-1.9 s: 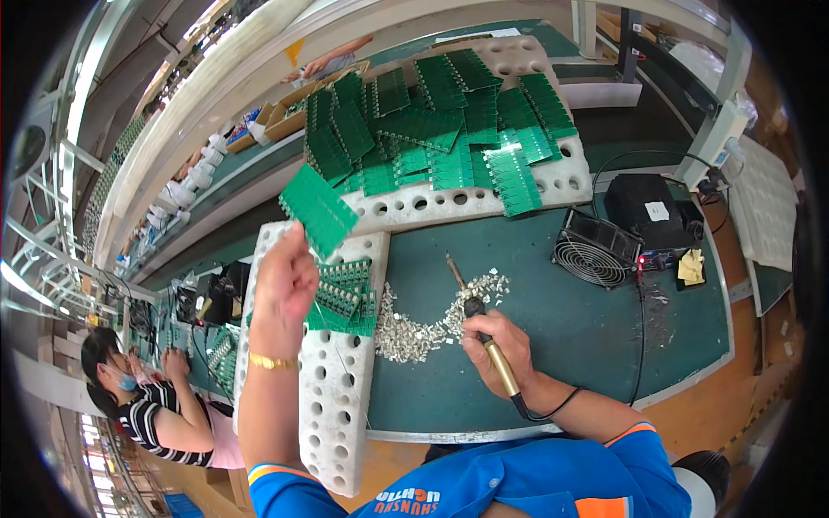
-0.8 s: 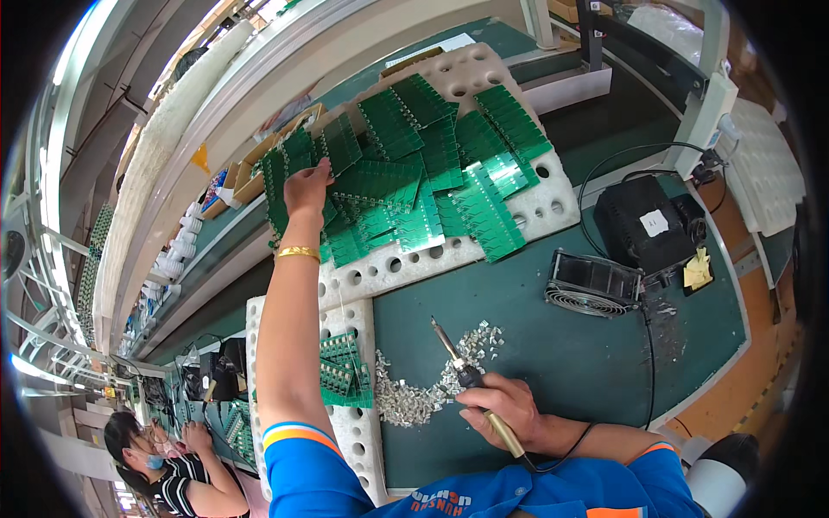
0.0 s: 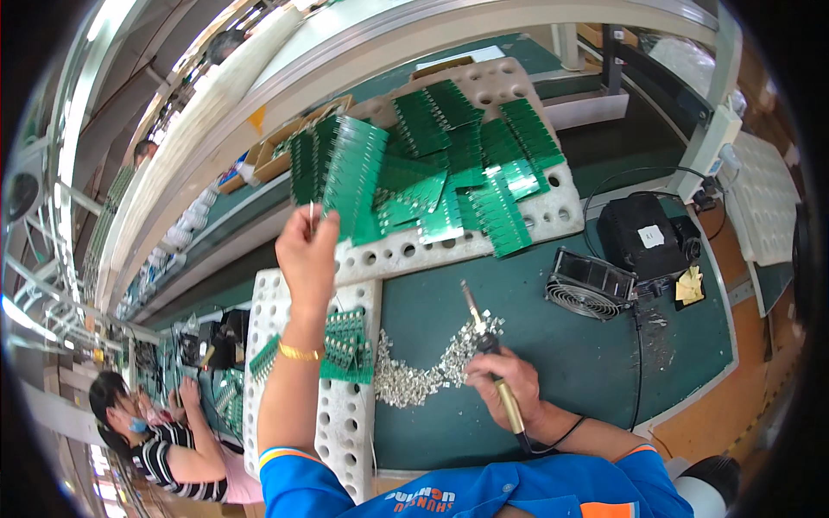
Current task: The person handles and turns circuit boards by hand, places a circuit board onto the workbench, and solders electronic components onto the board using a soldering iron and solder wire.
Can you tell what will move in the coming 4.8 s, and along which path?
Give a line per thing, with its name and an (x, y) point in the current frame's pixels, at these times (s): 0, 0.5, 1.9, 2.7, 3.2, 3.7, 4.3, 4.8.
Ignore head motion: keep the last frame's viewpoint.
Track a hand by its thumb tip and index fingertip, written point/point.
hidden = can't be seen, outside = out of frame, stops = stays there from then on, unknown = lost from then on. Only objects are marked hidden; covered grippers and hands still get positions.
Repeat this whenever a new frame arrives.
soldering iron with gold handle: (492, 355) (507, 333) (518, 330) (509, 331) (508, 334) (511, 336) (519, 330) (523, 327)
green circuit board panel: (352, 174) (435, 331) (489, 338) (477, 353) (472, 354) (466, 358) (475, 352) (477, 347)
left hand: (334, 212)/(329, 213) (399, 398)/(391, 400) (432, 412)/(422, 410) (429, 418)/(420, 414) (426, 416)/(419, 415) (423, 418)/(414, 415) (436, 421)/(420, 407) (425, 416)/(416, 396)
right hand: (469, 376)/(477, 362) (484, 346)/(493, 316) (494, 339)/(506, 311) (486, 349)/(499, 320) (484, 355)/(497, 321) (484, 350)/(497, 323) (489, 342)/(503, 319) (492, 341)/(508, 315)

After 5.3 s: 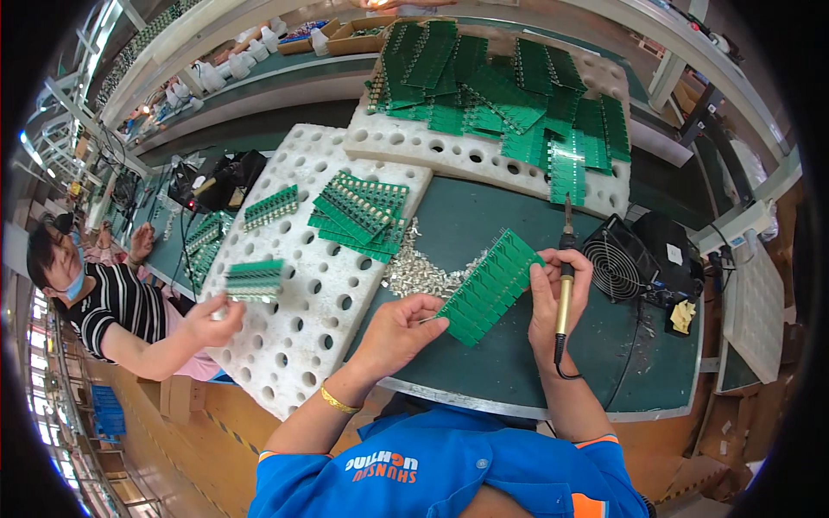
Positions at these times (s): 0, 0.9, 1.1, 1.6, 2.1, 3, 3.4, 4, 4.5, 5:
soldering iron with gold handle: (567, 267) (555, 277) (551, 279) (522, 289) (367, 303) (369, 296) (397, 295) (538, 317) (588, 345) (605, 340)
thin solder wire: (427, 319) (454, 168) (435, 170) (226, 329) (264, 347) (265, 351) (289, 345) (342, 330) (389, 335) (406, 331)
green circuit board panel: (491, 287) (466, 54) (458, 57) stops
green circuit board panel: (255, 280) (255, 280) (255, 280) (255, 280) (294, 299) (311, 299) (316, 309) (442, 348) (503, 367) (527, 374)
left hand: (445, 321)/(449, 310) (468, 59)/(466, 60) (460, 61)/(458, 65) (230, 249)/(245, 246) (272, 294)/(273, 302) (276, 302)/(275, 310) (280, 317)/(281, 323) (378, 344)/(377, 349) (429, 355)/(429, 357) (441, 355)/(442, 359)
right hand: (535, 265)/(557, 251) (532, 276)/(544, 268) (527, 279)/(539, 270) (501, 296)/(505, 284) (366, 318)/(352, 306) (367, 313)/(353, 298) (392, 314)/(379, 297) (496, 332)/(519, 318) (554, 347)/(566, 348) (559, 352)/(588, 339)

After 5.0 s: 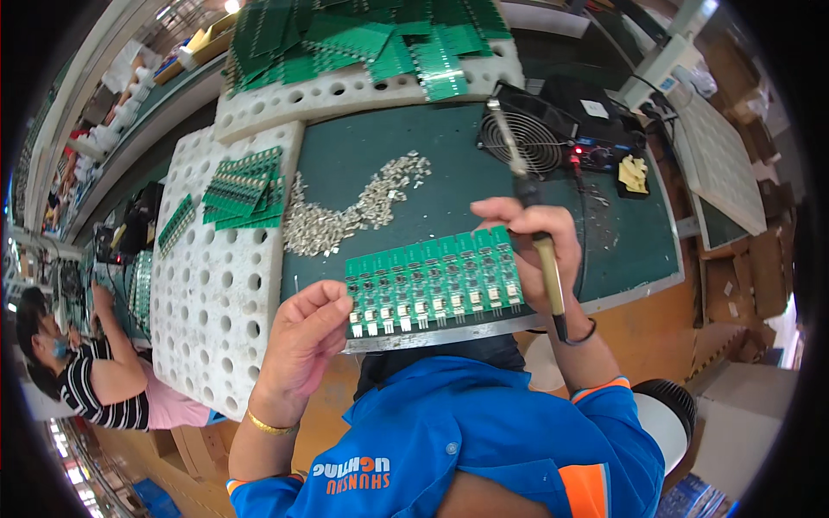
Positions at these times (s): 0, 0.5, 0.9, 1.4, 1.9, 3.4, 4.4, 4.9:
soldering iron with gold handle: (535, 216) (489, 158) (468, 145) (470, 141) (461, 147) (466, 160) (467, 184) (466, 195)
thin solder wire: (297, 284) hidden hidden hidden (325, 361) (358, 311) (357, 303) (363, 301)
green circuit board panel: (434, 282) (436, 253) (422, 256) (444, 241) (420, 246) (412, 217) (398, 230) (411, 247)
left hand: (344, 296)/(350, 301) (335, 287)/(336, 294) (343, 286)/(349, 294) (341, 305)/(324, 280) (360, 314)/(341, 304) (350, 282)/(347, 274) (371, 299)/(368, 295) (386, 307)/(387, 308)
right hand: (484, 249)/(512, 221) (511, 209)/(488, 159) (527, 209)/(489, 143) (529, 202)/(493, 141) (515, 212)/(482, 147) (457, 198)/(468, 160) (415, 209)/(443, 175) (428, 222)/(447, 197)

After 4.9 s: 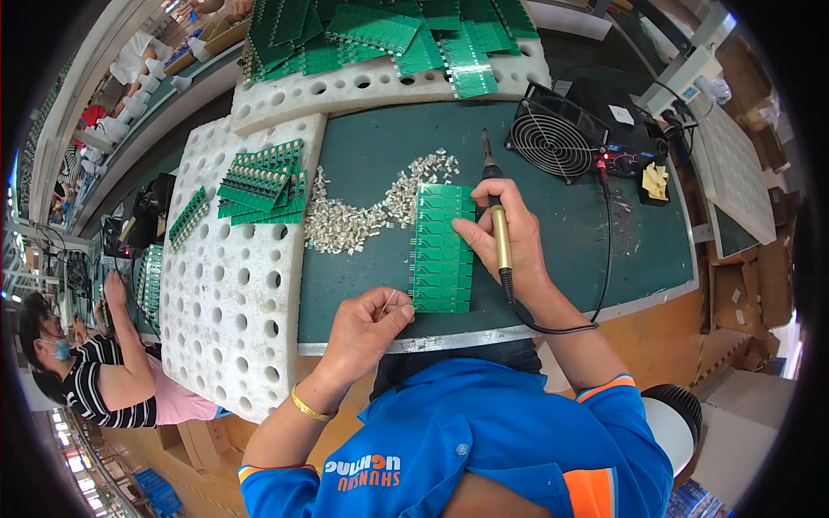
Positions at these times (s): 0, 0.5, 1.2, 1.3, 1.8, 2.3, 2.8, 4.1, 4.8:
soldering iron with gold handle: (496, 197) (498, 216) (483, 264) (481, 268) (473, 284) (474, 283) (476, 285) (479, 284) (507, 257)
thin solder wire: (387, 302) (389, 306) (393, 307) (394, 308) (399, 318) (402, 319) (402, 319) (396, 319) (377, 239)
left hand: (412, 308)/(412, 309) (413, 317)/(414, 318) (417, 315)/(419, 315) (418, 316)/(420, 315) (427, 316)/(427, 317) (426, 314)/(427, 317) (421, 316)/(427, 317) (415, 317)/(418, 312) (368, 248)/(366, 238)
right hand: (457, 223)/(477, 197) (470, 244)/(484, 219) (466, 301)/(470, 275) (464, 308)/(468, 282) (460, 324)/(459, 297) (461, 318)/(459, 295) (463, 319)/(461, 296) (465, 317)/(464, 296) (497, 298)/(495, 260)

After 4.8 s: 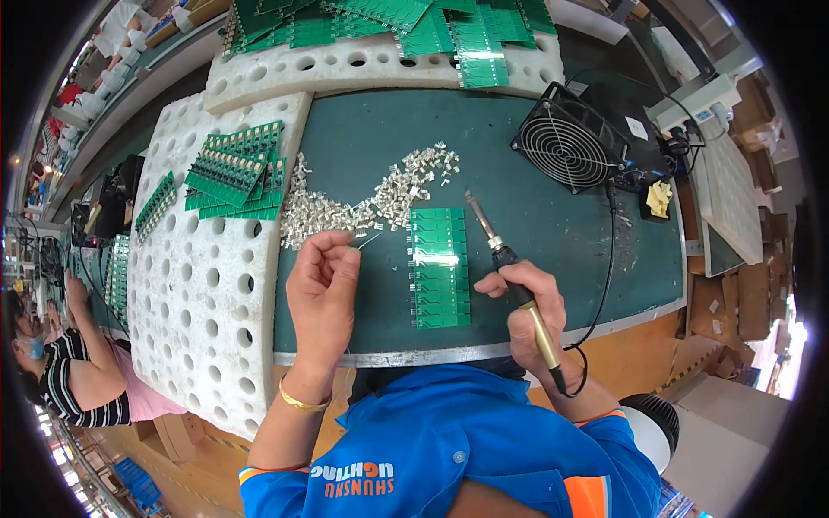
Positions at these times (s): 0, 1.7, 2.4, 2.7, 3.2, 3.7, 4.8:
soldering iron with gold handle: (514, 276) (482, 263) (481, 262) (481, 261) (479, 265) (478, 267) (470, 277)
thin solder wire: (365, 242) hidden (381, 220) (382, 219) (377, 244) (377, 246) hidden
right hand: (502, 323)/(500, 276) (475, 274)/(472, 250) (472, 275)/(471, 253) (472, 276)/(471, 254) (469, 278)/(469, 254) (468, 281)/(469, 257) (460, 293)/(464, 267)

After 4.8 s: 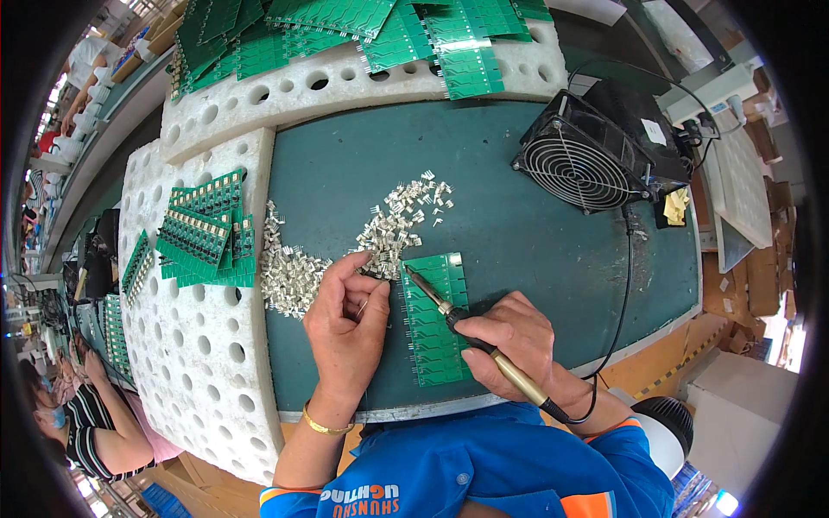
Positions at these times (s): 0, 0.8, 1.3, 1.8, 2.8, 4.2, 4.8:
thin solder wire: hidden (368, 301) (369, 301) (369, 301) (369, 298) (371, 300) (359, 281)

